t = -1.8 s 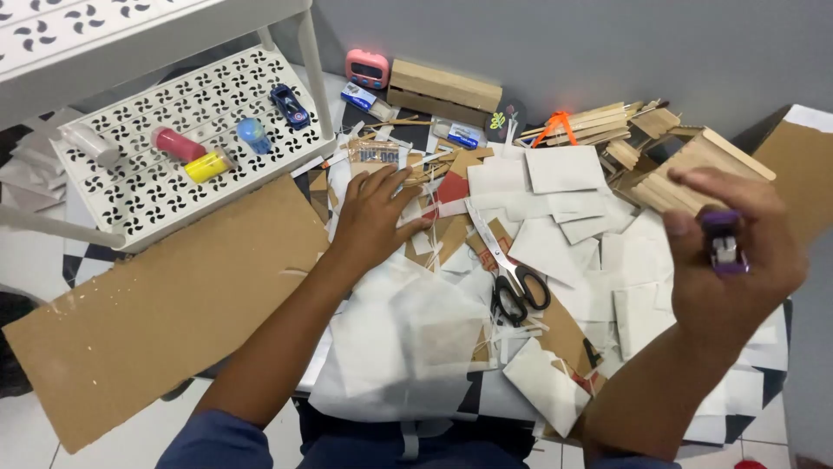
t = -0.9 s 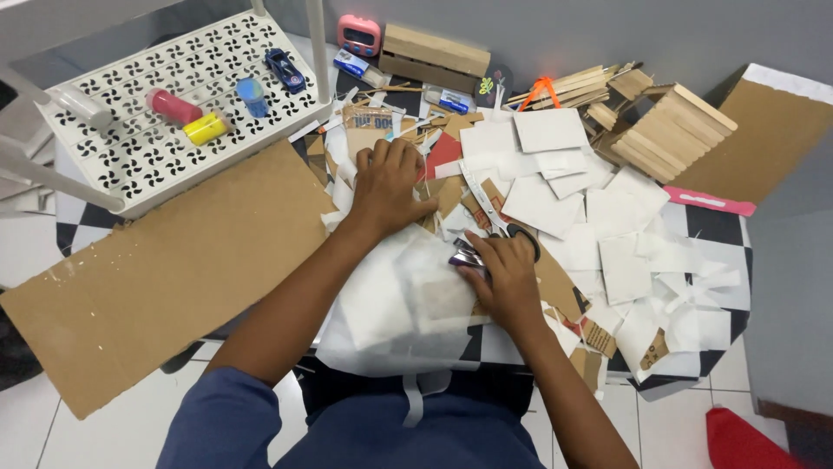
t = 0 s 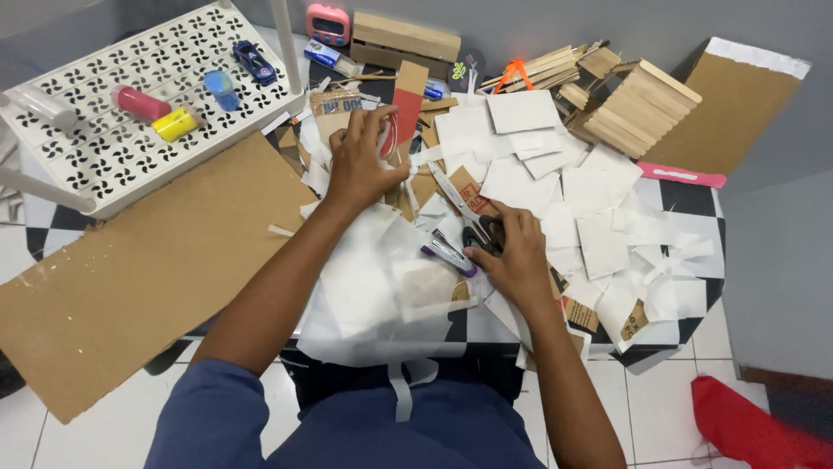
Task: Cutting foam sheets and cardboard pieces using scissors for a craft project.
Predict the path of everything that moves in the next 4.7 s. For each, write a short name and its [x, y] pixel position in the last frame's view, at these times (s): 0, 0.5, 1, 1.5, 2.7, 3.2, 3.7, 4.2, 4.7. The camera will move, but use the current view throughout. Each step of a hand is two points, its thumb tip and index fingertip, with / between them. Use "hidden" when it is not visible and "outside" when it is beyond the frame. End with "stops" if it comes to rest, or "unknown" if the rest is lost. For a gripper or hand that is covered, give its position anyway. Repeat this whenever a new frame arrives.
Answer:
black-handled scissors: [470, 219] [519, 242] [507, 232] [521, 219] [489, 142] [455, 174] [439, 197] stops
cardboard piece with blue print: [341, 115] [377, 138] [366, 144] [366, 111] [409, 118] [423, 134] [369, 84] [380, 113] [393, 101]
white-wrapped card with blue face: [523, 111] [523, 111] [523, 111] [523, 111] [523, 111] [523, 111] [523, 111] [514, 110] [487, 146]
brown cardboard strip with red stamp: [469, 193] [491, 214] [474, 208] [490, 182] [491, 121] stops
narrow red and brown cardboard strip: [406, 111] [421, 96] stops
narrow white foam strip: hidden hidden [373, 169] [376, 113] [438, 107] [448, 130] [453, 96] stops
left hand: [405, 167]/[396, 108] [384, 130]/[393, 111] [365, 156]/[360, 109] [355, 96]/[349, 91] [380, 115]/[351, 95] [409, 140]/[411, 127] [372, 109]/[368, 103] [379, 124]/[359, 94] [385, 122]/[381, 109]
right hand: [465, 253]/[493, 202] [522, 257]/[532, 250] [518, 252]/[519, 244] [529, 241]/[533, 234] [491, 169]/[498, 166] [472, 200]/[466, 208] [448, 225]/[450, 215] [508, 130]/[516, 96] [513, 110]/[509, 121]

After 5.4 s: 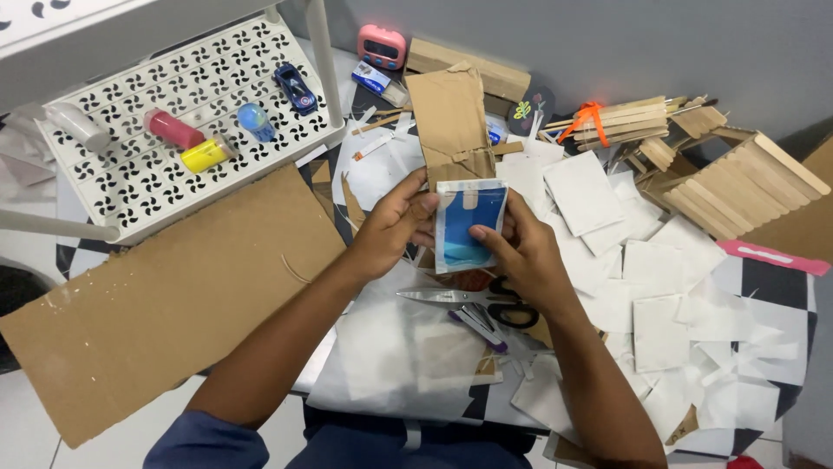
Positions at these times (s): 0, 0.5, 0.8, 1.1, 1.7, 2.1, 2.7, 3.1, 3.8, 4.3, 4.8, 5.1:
black-handled scissors: [479, 298] [479, 298] [479, 298] [479, 298] [479, 298] [479, 298] [479, 298] [475, 296] [577, 270] [534, 256] [528, 256] [527, 256]
cardboard piece with blue print: [454, 150] [461, 152] [438, 134] [436, 132] [440, 140] [430, 134] [442, 144] [436, 157] [451, 158] [478, 184] [484, 186] [486, 187]
white-wrapped card with blue face: [469, 227] [469, 225] [451, 210] [444, 208] [441, 212] [447, 213] [593, 186] stops
left hand: [429, 197]/[444, 164] [458, 222]/[453, 161] [435, 199]/[427, 154] [440, 203]/[439, 171] [441, 195]/[446, 189] [429, 191]/[444, 178] [435, 199]/[432, 169] [428, 189]/[434, 182] [441, 207]/[444, 193] [461, 230]/[458, 218] [462, 238]/[462, 228] [462, 239]/[462, 229]
right hand: [477, 224]/[490, 183] [476, 225]/[493, 178] [465, 242]/[491, 172] [460, 241]/[475, 183] [452, 247]/[478, 185] [458, 240]/[465, 218] [599, 232]/[627, 217] [512, 303]/[505, 286] [583, 331]/[577, 264] [546, 312]/[528, 243] [543, 314]/[518, 245] [539, 305]/[516, 244]

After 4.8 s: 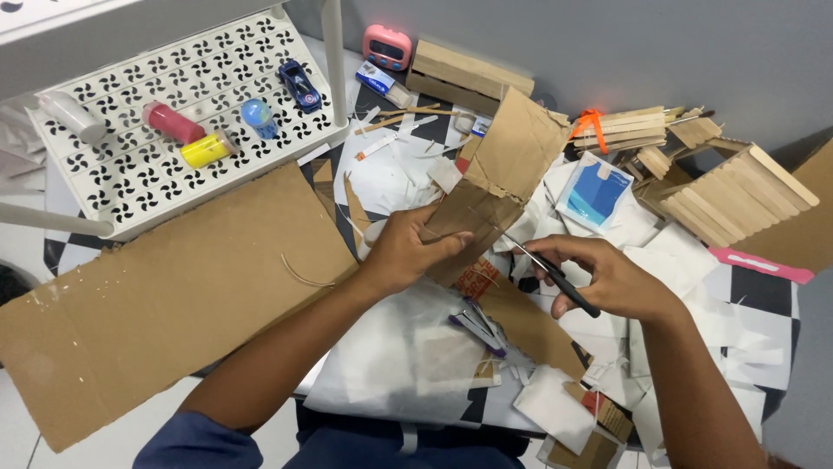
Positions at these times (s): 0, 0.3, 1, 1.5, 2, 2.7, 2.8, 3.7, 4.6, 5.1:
black-handled scissors: [536, 259] [535, 259] [534, 258] [526, 256] [520, 255] [514, 252] [540, 248] [483, 308] stops
cardboard piece with blue print: [491, 189] [492, 191] [492, 195] [492, 201] [485, 211] [460, 287] [448, 240] [410, 210] [423, 189] [418, 190]
left hand: [467, 240]/[467, 231] [467, 242]/[466, 232] [465, 243]/[465, 231] [469, 245]/[470, 234] [472, 236]/[476, 233] [476, 269]/[465, 274] [460, 225]/[460, 221] [426, 194]/[408, 180] [402, 178]/[390, 162] [400, 164]/[397, 159]
right hand: [547, 318]/[520, 248] [543, 308]/[520, 247] [535, 301]/[513, 243] [533, 299]/[511, 244] [524, 300]/[501, 244] [528, 306]/[499, 248] [548, 312]/[521, 242] [511, 347]/[509, 302] [502, 341]/[512, 300] [503, 335]/[512, 302]

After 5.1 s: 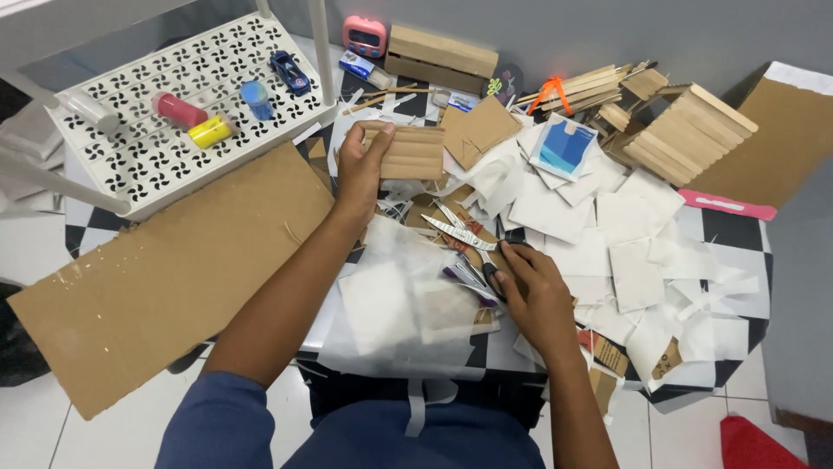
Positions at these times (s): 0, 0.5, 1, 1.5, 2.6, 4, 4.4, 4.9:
black-handled scissors: [479, 246] [485, 217] stops
cardboard piece with blue print: [406, 152] [396, 131] [393, 128] [370, 104] [354, 73] [423, 146] [429, 135] [445, 186]
large thin white foam sheet: [397, 302] [397, 302] [397, 302] [397, 302] [451, 143] [470, 86] [477, 117] [462, 195]
left hand: [387, 128]/[384, 126] [354, 121]/[355, 103] [358, 121]/[356, 101] [339, 108]/[338, 93] [346, 95]/[340, 102] [415, 153]/[415, 131] [417, 138]/[417, 131] [425, 182]/[421, 173]
right hand: [498, 273]/[502, 242] [419, 322]/[415, 279] [575, 162]/[576, 154] [457, 212]/[445, 184] [518, 127]/[523, 120] [440, 147]/[435, 143] [452, 191]/[442, 180] [501, 191]/[492, 143]

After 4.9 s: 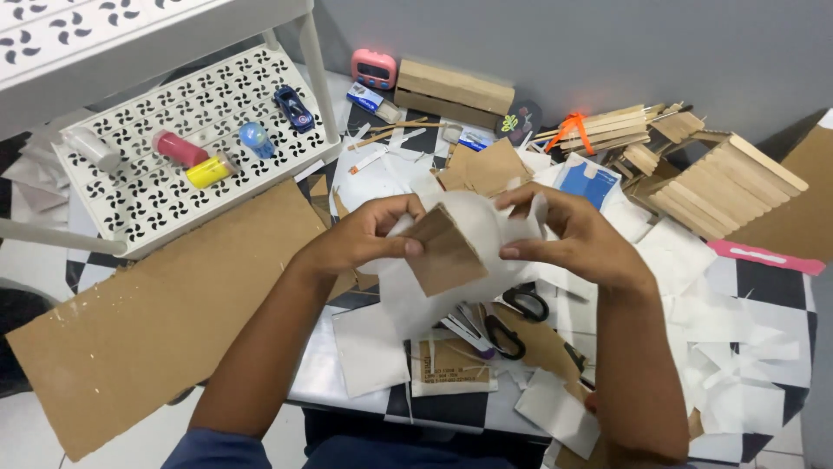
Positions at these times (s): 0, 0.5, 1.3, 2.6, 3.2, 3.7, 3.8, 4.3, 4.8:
cardboard piece with blue print: [442, 250] [469, 193] [495, 214] [463, 207] [460, 211] [454, 212] [453, 212] [454, 210] [460, 192]
large thin white foam sheet: [462, 258] [455, 254] [458, 269] [431, 256] [424, 255] [420, 255] [419, 256] [415, 255] [419, 244]
left hand: [421, 246]/[419, 233] [447, 203]/[443, 195] [445, 206]/[445, 199] [445, 203]/[462, 163] [456, 190]/[467, 161] [453, 183]/[466, 161] [453, 183]/[464, 161] [447, 197]/[457, 172] [440, 199]/[455, 155]
right hand: [504, 257]/[497, 204] [483, 180]/[490, 166] [485, 202]/[497, 196] [479, 223]/[493, 213] [473, 225]/[492, 216] [471, 228]/[488, 219] [470, 229]/[487, 219] [470, 225]/[489, 218] [479, 195]/[489, 169]

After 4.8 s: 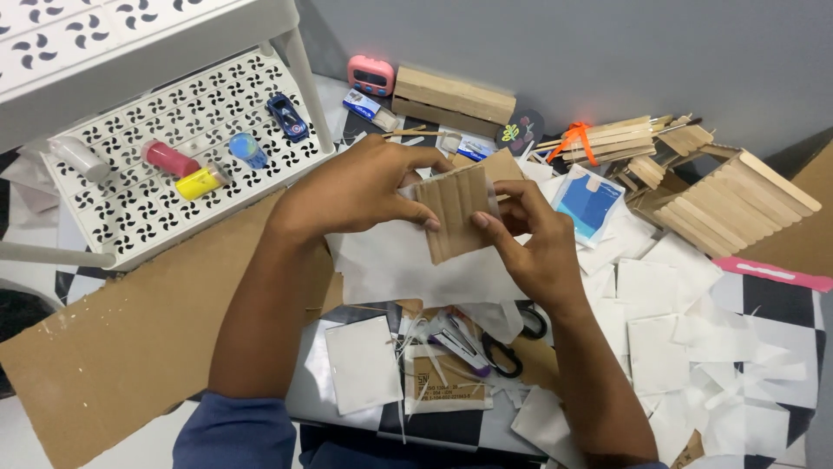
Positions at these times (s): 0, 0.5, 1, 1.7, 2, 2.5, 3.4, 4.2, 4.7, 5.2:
cardboard piece with blue print: [457, 214] [505, 195] [470, 221] [462, 223] [462, 226] [461, 228] [462, 233] [466, 237] [509, 225] [476, 261]
large thin white foam sheet: [414, 264] [418, 244] [420, 264] [430, 270] [435, 272] [436, 272] [437, 275] [441, 276] [461, 265] [438, 226]
left hand: [434, 222]/[451, 176] [441, 180]/[454, 177] [444, 216]/[472, 186] [444, 231]/[462, 178] [440, 224]/[457, 186] [451, 214]/[453, 199] [453, 224]/[453, 201] [449, 233]/[465, 205] [441, 191]/[456, 234] [442, 302]/[460, 304]
right hand: [476, 216]/[487, 189] [511, 201]/[513, 205] [470, 226]/[518, 160] [473, 232]/[486, 216] [466, 244]/[482, 214] [468, 247]/[485, 218] [468, 250]/[487, 225] [476, 240]/[488, 224] [530, 230]/[529, 235] [488, 296]/[495, 322]

